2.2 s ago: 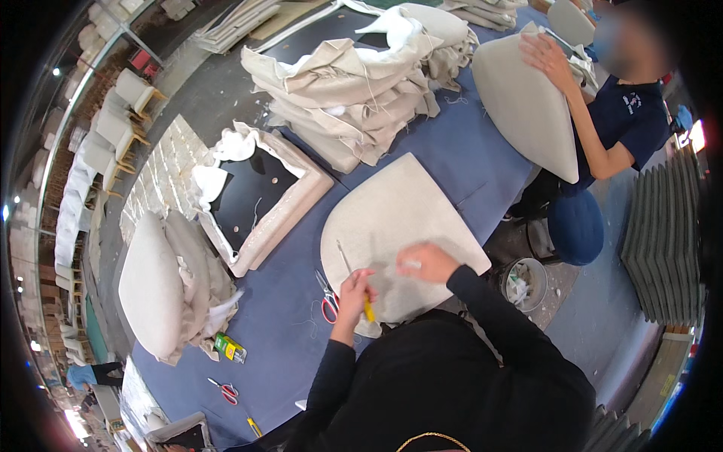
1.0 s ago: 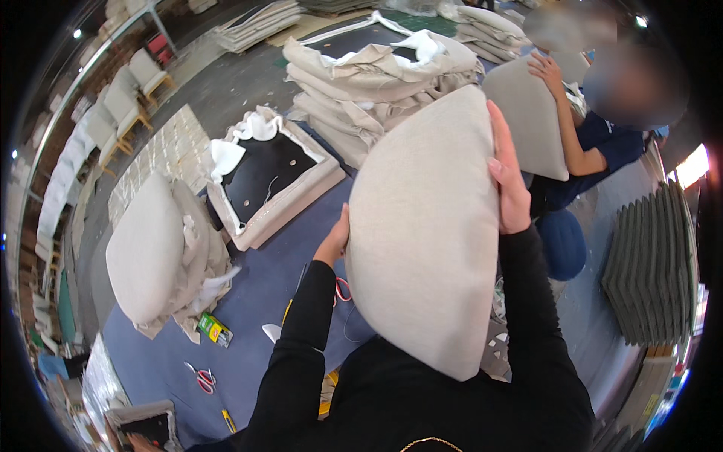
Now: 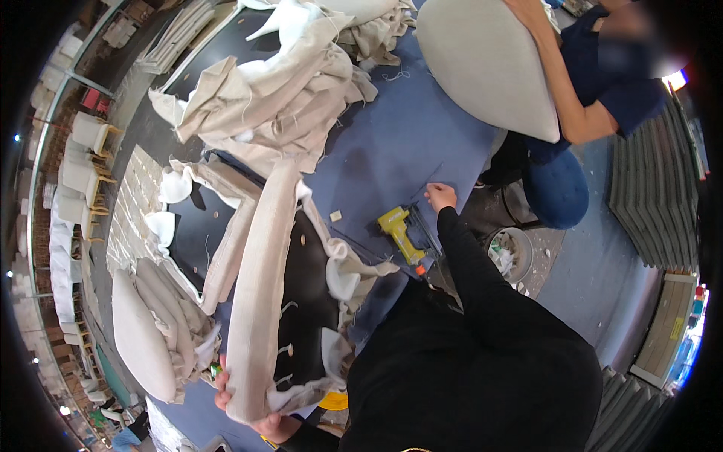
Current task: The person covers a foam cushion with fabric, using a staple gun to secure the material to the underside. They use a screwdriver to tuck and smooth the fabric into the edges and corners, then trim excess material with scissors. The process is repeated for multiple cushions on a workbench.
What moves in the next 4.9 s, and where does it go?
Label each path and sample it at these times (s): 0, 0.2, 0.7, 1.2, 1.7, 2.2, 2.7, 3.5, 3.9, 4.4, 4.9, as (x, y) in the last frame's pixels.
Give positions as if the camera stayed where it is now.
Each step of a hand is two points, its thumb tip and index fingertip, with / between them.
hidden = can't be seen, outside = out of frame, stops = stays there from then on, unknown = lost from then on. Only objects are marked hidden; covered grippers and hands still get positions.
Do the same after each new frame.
beige upholstered seat cushion: (282, 288) (284, 284) (287, 270) (316, 294) (312, 292) (317, 285) (320, 286) (320, 353) (312, 337) (349, 319) (365, 295)
long thin metal needle: (430, 180) (419, 181) (448, 147) (421, 328) (423, 307) (423, 304) (419, 305) hidden hidden hidden (508, 275)
left hand: (275, 414)/(219, 389) (291, 434)/(229, 400) (319, 382)/(316, 354) (380, 359)/(382, 329) (384, 350)/(381, 319) (394, 344)/(392, 312) (392, 342)/(393, 313) (323, 427)/(319, 409) (293, 370)/(284, 355) (431, 317)/(434, 287) (448, 304)/(456, 271)
right hand: (425, 187)/(427, 190) (416, 177)/(422, 181) (447, 157)/(435, 142) (418, 351)/(381, 341) (425, 355)/(374, 336) (431, 357)/(379, 331) (427, 349)/(380, 332) (310, 222)/(311, 229) (290, 201)/(298, 220) (453, 235)/(447, 234) (478, 288)/(463, 278)

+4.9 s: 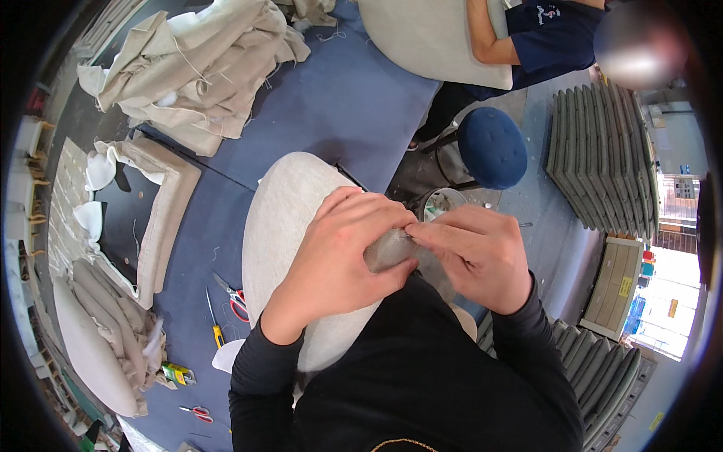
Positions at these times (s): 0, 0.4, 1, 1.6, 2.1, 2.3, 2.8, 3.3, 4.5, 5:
beige upholstered seat cushion: (307, 258) (307, 258) (305, 258) (298, 258) (238, 269) (214, 287) (195, 283) (307, 262) (129, 217) (129, 217)
long thin metal needle: (463, 229) (464, 230) (472, 233) (435, 226) (316, 187) (304, 171) hidden hidden hidden (282, 204)
left hand: (401, 262)/(409, 224) (402, 264)/(409, 226) (405, 268)/(413, 229) (387, 276)/(388, 237) (267, 375)/(233, 338) (166, 361)/(122, 335) (141, 339)/(110, 330) (263, 350)/(270, 341) (258, 334)/(252, 327) (280, 313)/(273, 299)
right hand: (435, 242)/(419, 231) (435, 246)/(420, 235) (436, 260)/(425, 245) (410, 240)/(401, 236) (320, 187)/(306, 177) (310, 171)/(301, 152) (296, 171)/(291, 142) (279, 180)/(261, 165) (365, 242)/(360, 239) (420, 310)/(420, 303)

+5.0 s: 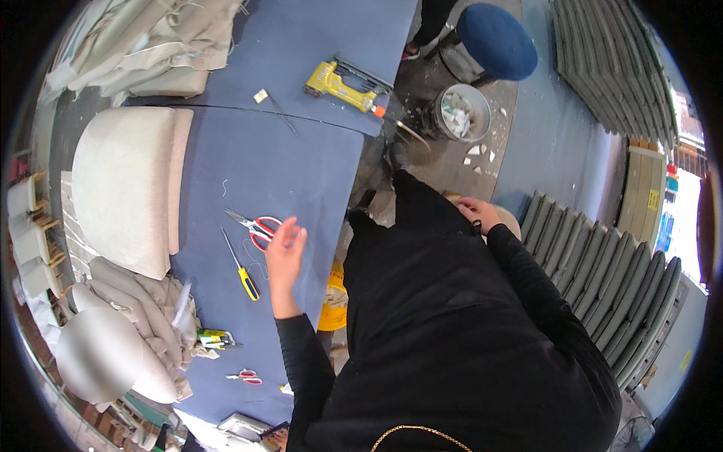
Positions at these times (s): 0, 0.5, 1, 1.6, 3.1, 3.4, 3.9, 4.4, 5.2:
small black rectangular device: hidden (369, 186) (369, 186) (369, 186) (344, 196) (339, 198) (373, 191) (402, 141) (281, 76)
left hand: (304, 232)/(295, 220) (351, 187)/(293, 188) (346, 186)/(318, 173) (388, 197)/(376, 188) (341, 198)/(344, 194) (335, 202)/(339, 199) (375, 198)/(367, 194) (388, 152)/(382, 141) (275, 84)/(275, 86)
right hand: (460, 206)/(458, 201) (487, 224)/(483, 222) (493, 219)/(488, 216) (462, 278)/(462, 255) (471, 210)/(467, 201) (472, 187)/(466, 184) (479, 151)/(473, 144) (411, 129)/(399, 122) (390, 99)/(384, 102)

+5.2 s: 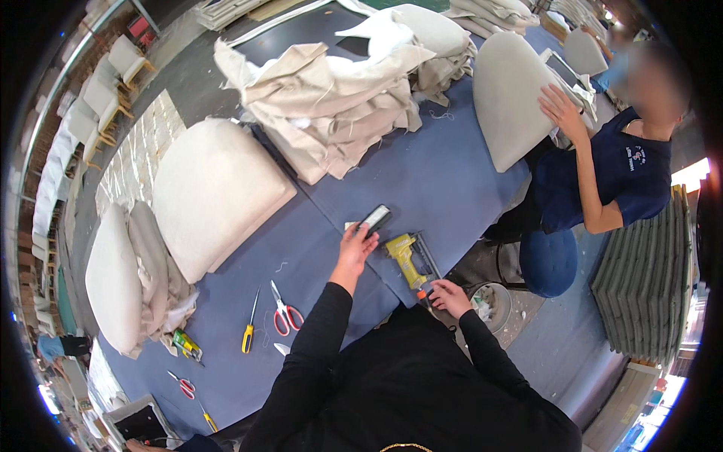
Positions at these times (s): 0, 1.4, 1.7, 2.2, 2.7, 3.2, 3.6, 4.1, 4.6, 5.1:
yellow-handled screwdriver: (249, 331) (249, 331) (248, 330) (252, 318) (235, 358) stops
long thin metal needle: (356, 252) (356, 252) (356, 252) (365, 237) (361, 237) hidden hidden hidden hidden hidden
small black rectangular device: (374, 220) (383, 148) stops
red and white scissors: (284, 312) (286, 310) (273, 315) (270, 318) (237, 318) stops
small white square piece: (348, 226) (348, 226) (348, 226) (348, 226) (348, 226) (335, 241) (254, 301) stops
left hand: (367, 224)/(365, 223) (297, 318)/(279, 313) (271, 325)/(252, 318) (274, 327)/(262, 315) (261, 323)/(247, 315) (317, 318)/(314, 308) (287, 295)/(283, 292) (301, 301)/(296, 290) (259, 255)/(248, 249) (288, 99)/(297, 96)
right hand: (435, 286)/(430, 284) (391, 274)/(387, 263) (358, 258)/(356, 251) (361, 234)/(370, 232) (357, 235)/(364, 233) (336, 244)/(342, 239) (307, 294)/(302, 290) (315, 293)/(312, 285) (416, 255)/(414, 246) (433, 233)/(428, 229)

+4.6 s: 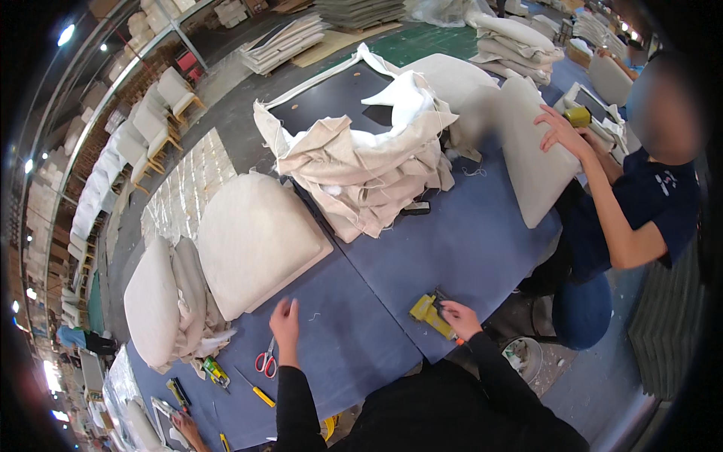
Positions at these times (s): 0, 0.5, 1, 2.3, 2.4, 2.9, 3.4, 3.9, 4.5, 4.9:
seat cushion with loose beige fabric: (345, 119) (350, 115) (365, 272) (267, 357) (279, 355) (301, 349) (323, 344) (334, 318) (346, 306) (347, 317)
yellow-handled screwdriver: (259, 392) (259, 392) (259, 392) (259, 392) (259, 392) (255, 394) (265, 363) (311, 345) (306, 330) (291, 345)
left hand: (290, 305)/(281, 298) (317, 166)/(326, 162) (330, 365)/(336, 363) (300, 367)/(294, 364) (303, 375)/(301, 372) (275, 393)/(259, 391) (265, 369)/(265, 359) (312, 358)/(299, 342) (298, 346)/(297, 332) (279, 360)/(282, 347)
right hand: (440, 313)/(439, 304) (459, 291)/(455, 287) (460, 214)/(437, 216) (318, 365)/(312, 358) (332, 370)/(334, 337) (342, 357)/(326, 314) (331, 330)/(321, 290) (344, 283)/(338, 256) (351, 270)/(347, 243) (351, 282)/(343, 254)

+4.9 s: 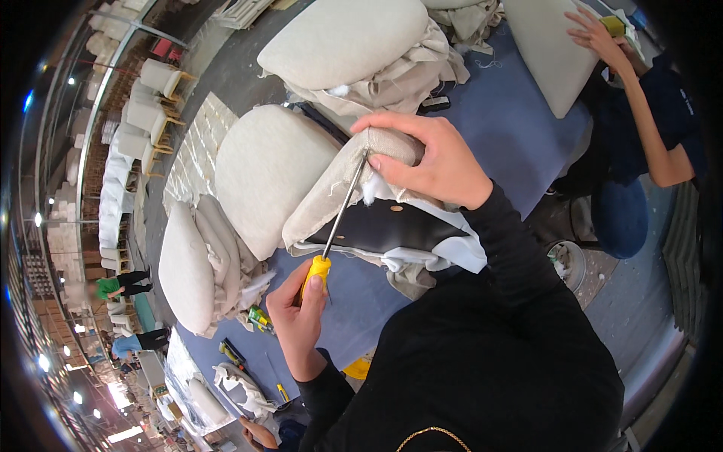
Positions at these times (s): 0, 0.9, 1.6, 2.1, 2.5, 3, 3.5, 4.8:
seat cushion with loose beige fabric: (382, 209) (366, 255) (353, 247) (339, 253) (332, 248) (327, 254) (328, 266) (358, 233)
yellow-handled screwdriver: (325, 255) (339, 267) (339, 260) (327, 260) (323, 276) (332, 261) (355, 275) (338, 309)
left hand: (315, 276)/(317, 262) (343, 273)/(332, 257) (345, 269)/(337, 256) (337, 268)/(326, 254) (331, 286)/(323, 269) (339, 271)/(335, 255) (344, 280)/(373, 267) (333, 304)/(342, 301)
right hand: (379, 162)/(364, 133) (384, 228)/(353, 189) (364, 204)/(339, 175) (344, 212)/(315, 184) (340, 205)/(313, 177) (345, 217)/(316, 187) (349, 237)/(312, 209) (378, 179)/(370, 166)

